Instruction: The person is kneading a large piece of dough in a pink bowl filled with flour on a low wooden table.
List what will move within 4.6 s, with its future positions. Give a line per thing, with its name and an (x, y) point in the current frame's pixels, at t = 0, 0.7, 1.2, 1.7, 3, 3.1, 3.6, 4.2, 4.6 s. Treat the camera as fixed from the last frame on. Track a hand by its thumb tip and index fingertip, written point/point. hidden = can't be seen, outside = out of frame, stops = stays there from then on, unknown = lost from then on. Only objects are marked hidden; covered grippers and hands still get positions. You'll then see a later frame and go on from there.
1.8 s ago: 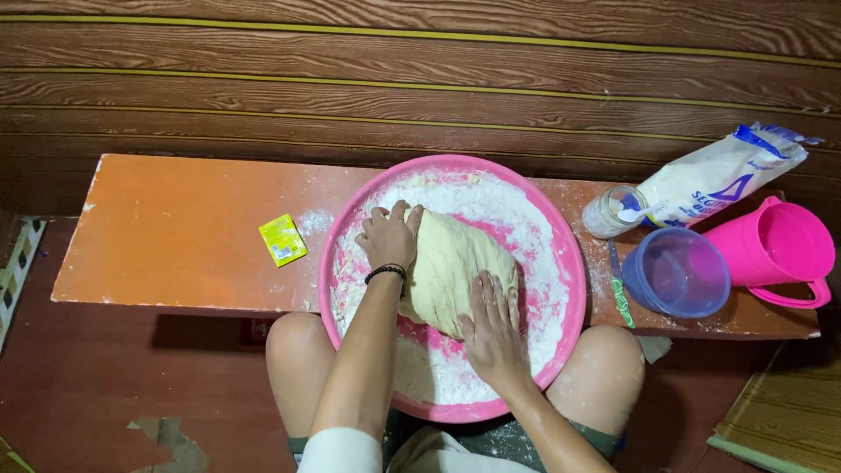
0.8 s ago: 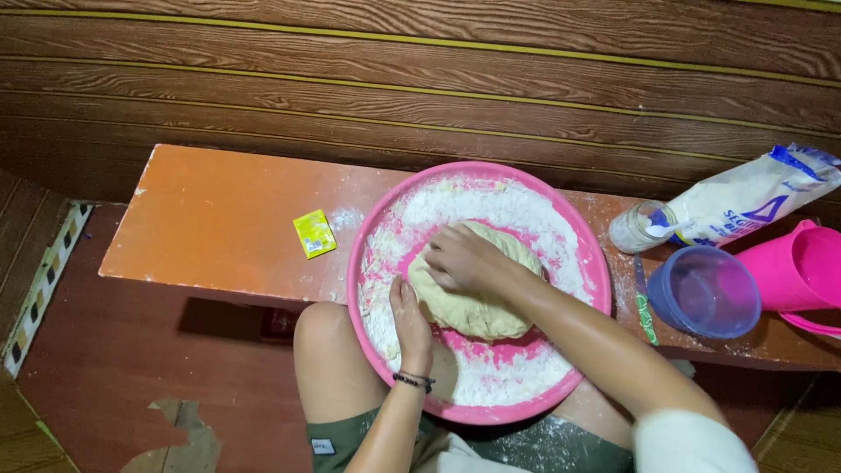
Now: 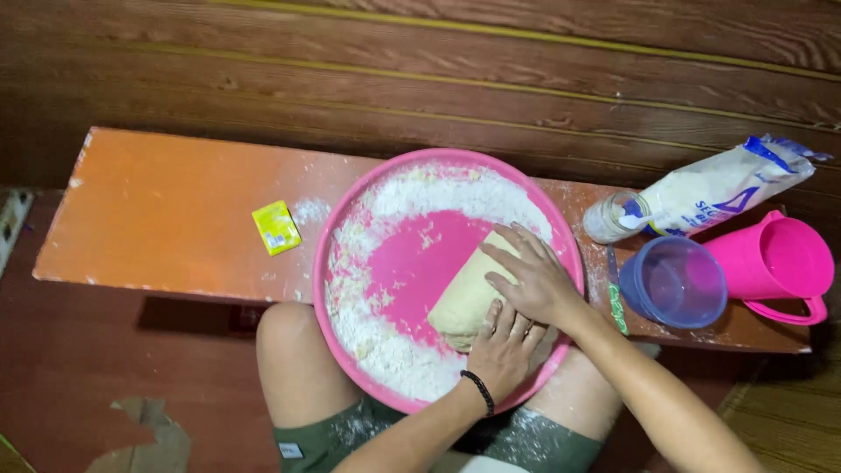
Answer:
large pale dough ball: (484, 292) (496, 294) (501, 296) (503, 305) (467, 271) (464, 278) (462, 277) (470, 292) (458, 302)
left hand: (539, 351)/(543, 319) (538, 378)/(549, 332) (449, 317)/(427, 308) (441, 311)/(447, 298) (433, 268)/(430, 261) (432, 284)/(429, 273) (452, 245)/(443, 226) (439, 211)/(419, 193) (394, 275)/(375, 265)
right hand: (490, 281)/(484, 251) (507, 250)/(501, 219) (498, 227)/(505, 234) (482, 286)/(487, 276) (508, 261)/(497, 247) (509, 265)/(502, 246) (468, 257)/(474, 230) (489, 330)/(503, 291) (469, 290)/(481, 261)

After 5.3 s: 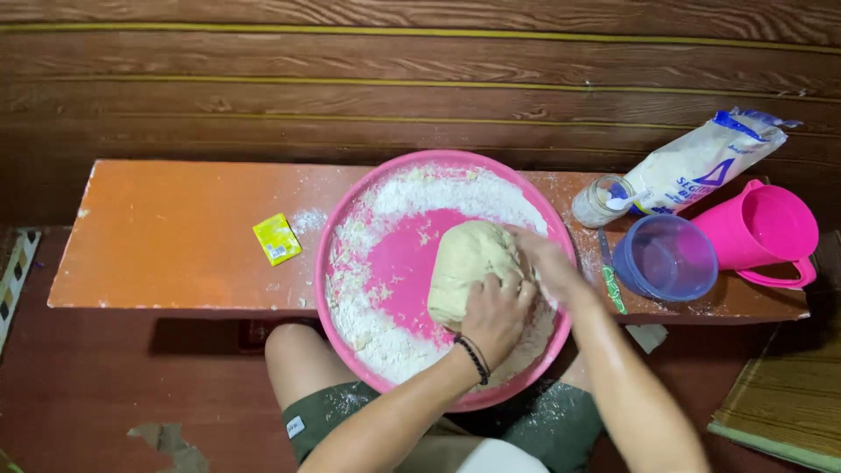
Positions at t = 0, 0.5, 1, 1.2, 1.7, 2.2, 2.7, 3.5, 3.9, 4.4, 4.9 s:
left hand: (518, 297)/(521, 282) (522, 382)/(533, 356) (501, 306)/(433, 261) (496, 308)/(431, 266) (482, 318)/(445, 279) (544, 336)/(546, 289) (536, 324)/(541, 315) (472, 250)/(435, 227) (488, 296)/(460, 258) (483, 314)/(448, 277) (483, 276)/(460, 244)
right hand: (512, 244)/(503, 223) (478, 258)/(461, 241) (445, 264)/(455, 237) (433, 244)/(447, 234) (433, 211)/(444, 205) (572, 263)/(567, 246) (508, 248)/(506, 226) (485, 283)/(502, 249) (473, 257)/(480, 227) (461, 235)/(457, 218) (479, 203)/(478, 194)

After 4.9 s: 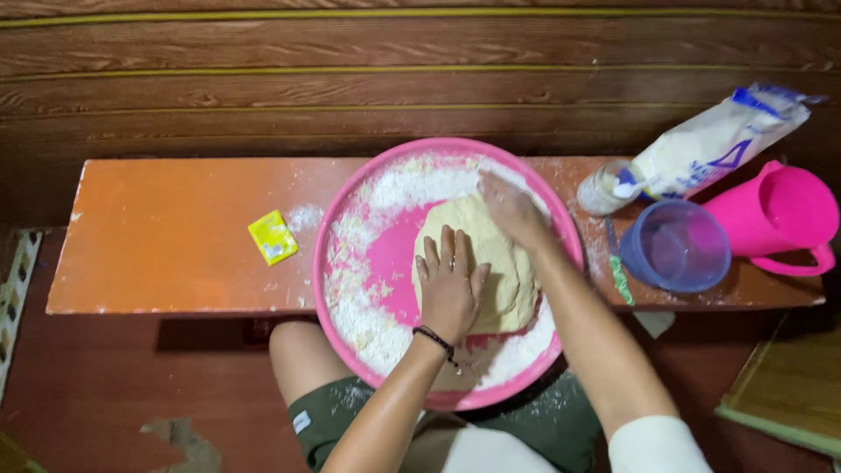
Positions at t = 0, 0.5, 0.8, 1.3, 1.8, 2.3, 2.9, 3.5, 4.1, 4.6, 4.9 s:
small yellow packet: (273, 238) (273, 238) (273, 238) (271, 220) (475, 226) (774, 295) (775, 265) (738, 259) stops
left hand: (488, 269)/(464, 236) (472, 223)/(463, 199) (425, 236)/(405, 204) (293, 225)/(253, 207) (442, 235)/(448, 214) (610, 302)/(618, 260) (406, 264)/(403, 242) (498, 313)/(476, 261) (491, 318)/(466, 264) (488, 300)/(464, 261) (460, 281)/(462, 262)
right hand: (483, 192)/(482, 182) (494, 237)/(499, 209) (545, 256)/(547, 226) (552, 310)/(544, 289) (547, 307)/(547, 274) (749, 311)/(762, 300) (764, 287)/(775, 275) (487, 247)/(491, 214) (489, 233)/(494, 198) (482, 249)/(481, 222) (488, 243)/(483, 221)

